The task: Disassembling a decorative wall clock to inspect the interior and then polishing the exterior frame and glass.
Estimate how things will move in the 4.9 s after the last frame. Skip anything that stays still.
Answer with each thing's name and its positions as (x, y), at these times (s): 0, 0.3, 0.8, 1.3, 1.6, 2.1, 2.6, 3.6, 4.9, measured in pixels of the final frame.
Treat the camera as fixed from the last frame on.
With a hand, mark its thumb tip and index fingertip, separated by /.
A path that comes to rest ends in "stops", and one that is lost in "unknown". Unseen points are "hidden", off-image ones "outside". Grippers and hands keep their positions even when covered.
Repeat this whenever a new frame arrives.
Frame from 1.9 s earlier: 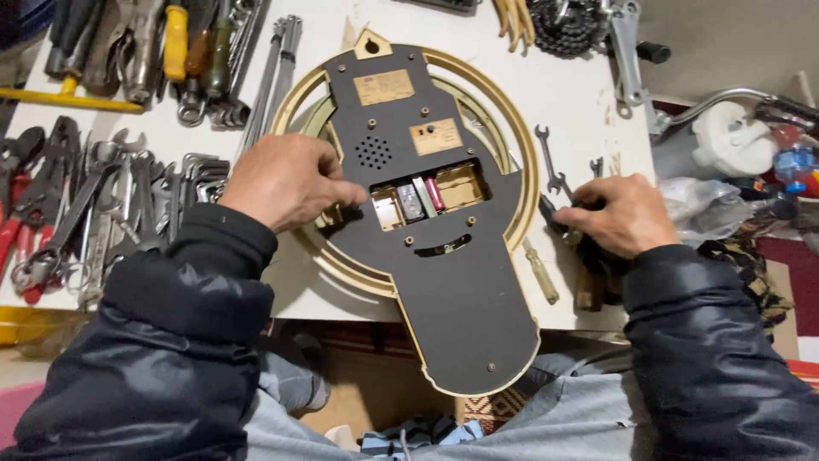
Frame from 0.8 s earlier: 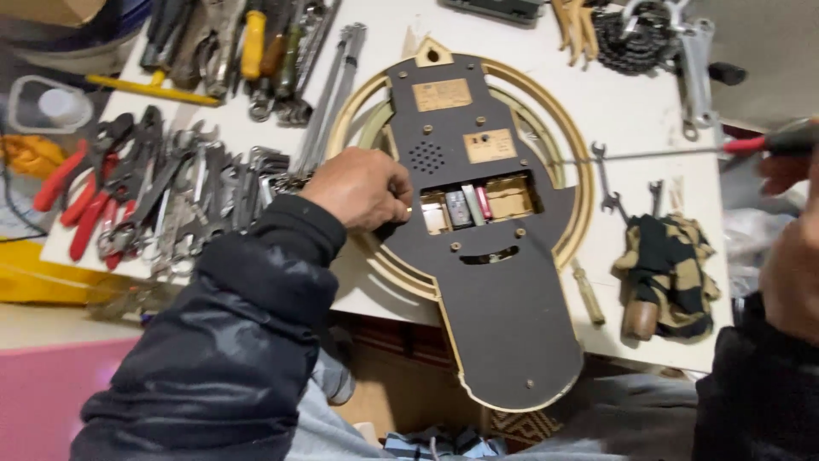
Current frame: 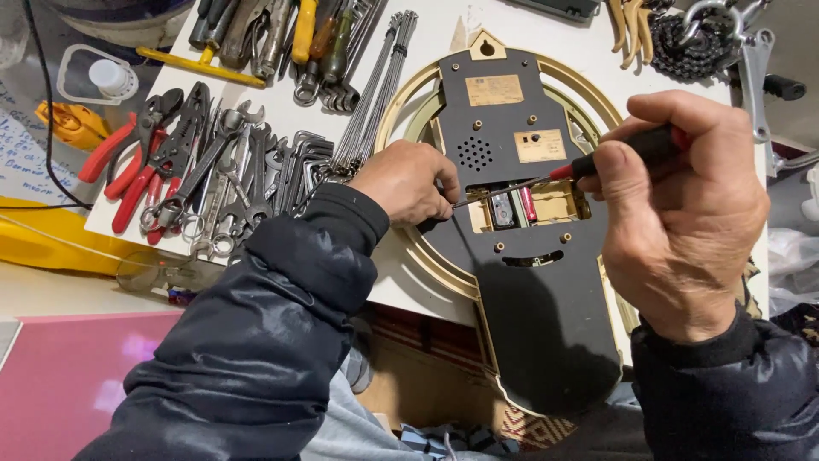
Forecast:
red and black screwdriver: (563, 172) (559, 171) (544, 158) (515, 149) (498, 147) (496, 161) stops
left hand: (443, 218)/(450, 204) (441, 217)/(449, 205) (442, 217)/(450, 205) (434, 216)/(449, 203) (431, 212)/(449, 203) (431, 213)/(450, 202) (433, 215)/(451, 205) (432, 213)/(430, 203) (468, 205)/(476, 200)
right hand: (602, 149)/(642, 105) (600, 146)/(635, 103) (587, 141)/(581, 86) (532, 118)/(525, 76) (491, 97)/(520, 70) (495, 121)/(503, 76) (522, 141)/(491, 98) (520, 131)/(519, 97) (512, 137)/(529, 116)

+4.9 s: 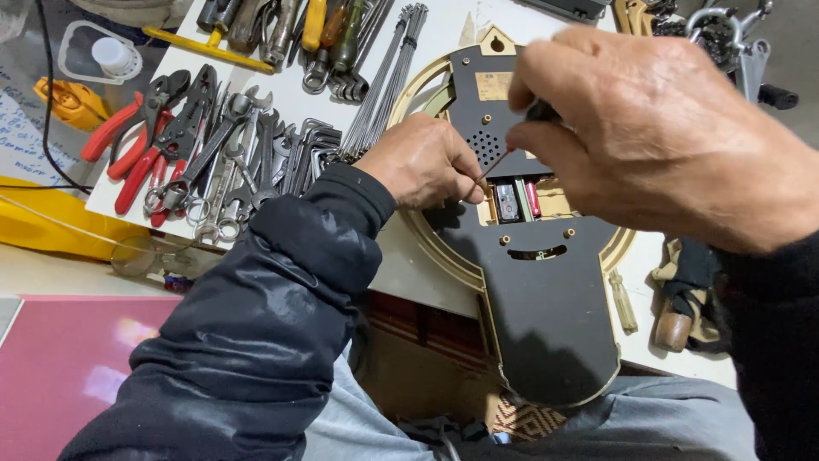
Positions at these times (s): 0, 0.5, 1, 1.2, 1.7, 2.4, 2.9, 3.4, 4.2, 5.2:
red and black screwdriver: (511, 147) (518, 140) (523, 148) (515, 145) (512, 145) (759, 171) (719, 138) (710, 139) (708, 119) (681, 101)
left hand: (475, 196)/(483, 191) (449, 160)/(460, 130) (415, 146)/(392, 119) (402, 140)/(391, 118) (404, 139)/(391, 116) (520, 199)/(519, 177) (549, 219)/(545, 196) (541, 219)/(541, 197) (541, 223)/(538, 204) (537, 225)/(535, 206)
right hand: (523, 125)/(541, 105) (535, 115)/(550, 95) (543, 127)/(575, 124) (528, 140)/(564, 115) (522, 129)/(557, 118) (798, 163)/outside (755, 126)/(767, 126) (745, 128)/(762, 124) (762, 113)/(753, 94) (701, 67)/(743, 62)

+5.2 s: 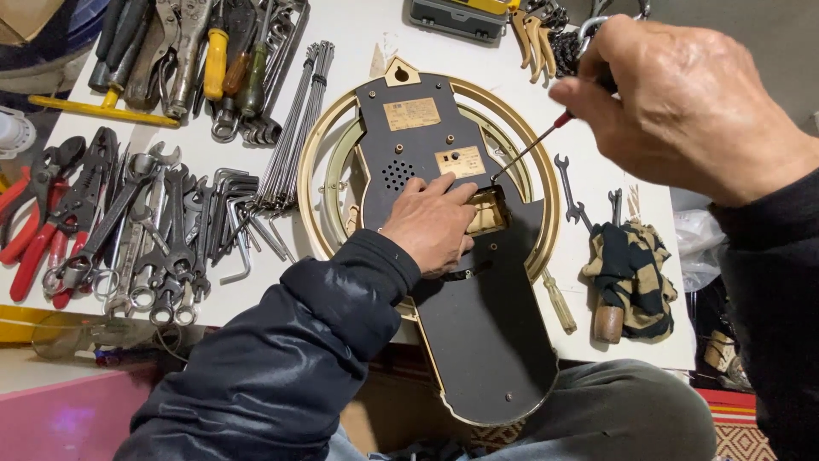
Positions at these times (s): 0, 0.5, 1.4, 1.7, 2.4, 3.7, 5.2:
red and black screwdriver: (563, 119) (558, 120) (556, 123) (547, 127) (545, 132) (484, 22) (459, 40)
left hand: (464, 241)/(461, 221) (462, 244)/(459, 224) (460, 245)/(457, 224) (456, 241)/(455, 226) (460, 245)/(457, 223) (439, 237)/(440, 208) (438, 229)/(436, 226)
right hand: (574, 88)/(608, 80) (577, 111)/(580, 82) (574, 111)/(574, 79) (562, 108)/(565, 87) (554, 119)/(578, 100) (498, 11)/outside (480, 42)/(473, 27)

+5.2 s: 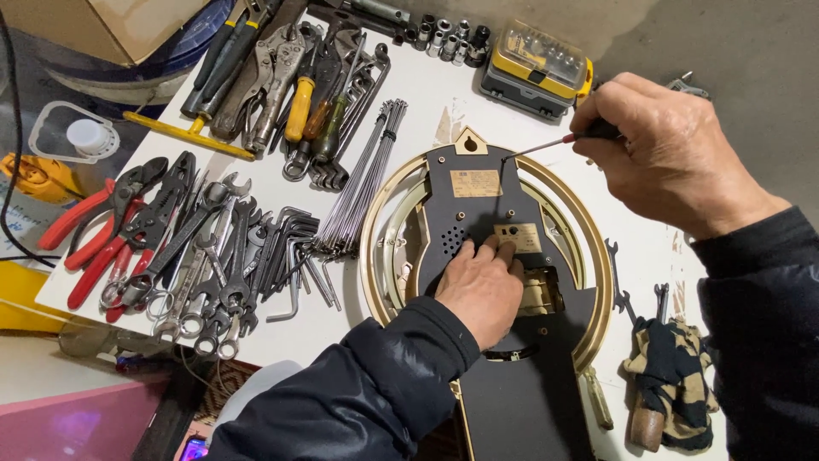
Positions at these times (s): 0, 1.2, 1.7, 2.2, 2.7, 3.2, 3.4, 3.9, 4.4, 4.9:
red and black screwdriver: (569, 137) (575, 133) (582, 126) (581, 119) (566, 101) (569, 101) (565, 96) (569, 95) stops
right hand: (589, 141)/(589, 129) (594, 133)/(603, 120) (605, 126)/(613, 110) (603, 100)/(621, 83) (580, 73)/(603, 65) (586, 58)/(598, 52) (581, 77)/(584, 52) (587, 62)/(596, 39) (588, 53)/(602, 56) (591, 67)/(596, 54)

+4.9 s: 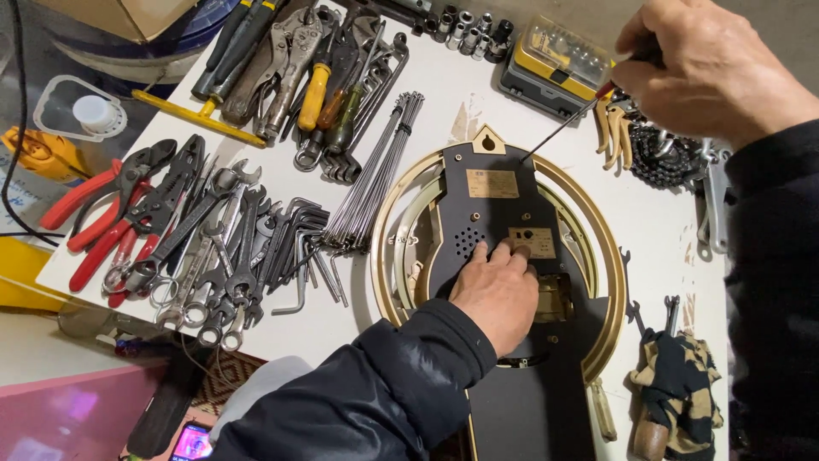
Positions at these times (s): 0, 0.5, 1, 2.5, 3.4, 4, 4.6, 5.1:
red and black screwdriver: (605, 90) (599, 92) (609, 87) (611, 88) (556, 88) (548, 95) (551, 96) (540, 90)
left hand: (516, 303)/(516, 286) (518, 302)/(516, 289) (521, 301)/(519, 284) (518, 308)/(516, 292) (522, 301)/(524, 278) (524, 297)/(524, 274) (521, 302)/(526, 272) (525, 302)/(516, 277)
right hand: (633, 68)/(639, 55) (617, 69)/(629, 62) (631, 60)/(640, 51) (636, 63)/(644, 63) (583, 65)/(597, 46) (580, 73)/(590, 59) (581, 75)/(588, 54) (561, 63)/(572, 46)

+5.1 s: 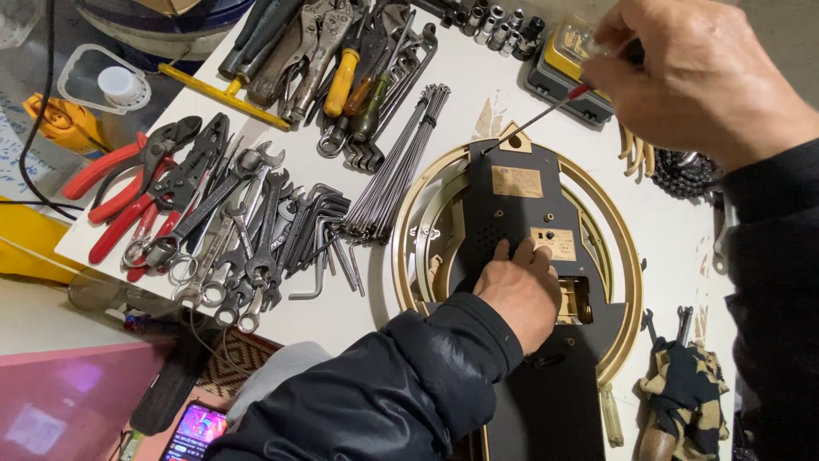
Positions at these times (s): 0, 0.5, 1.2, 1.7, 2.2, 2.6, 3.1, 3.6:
red and black screwdriver: (577, 92) (567, 92) (574, 87) (570, 87) (558, 91) (559, 88) (559, 92) (556, 100)
right hand: (602, 66)/(614, 50) (593, 59)/(586, 37) (595, 56)/(601, 50) (582, 43)/(604, 45) (571, 66)/(585, 57) (590, 75)/(583, 56) (591, 60)/(583, 70) (570, 59)/(601, 63)

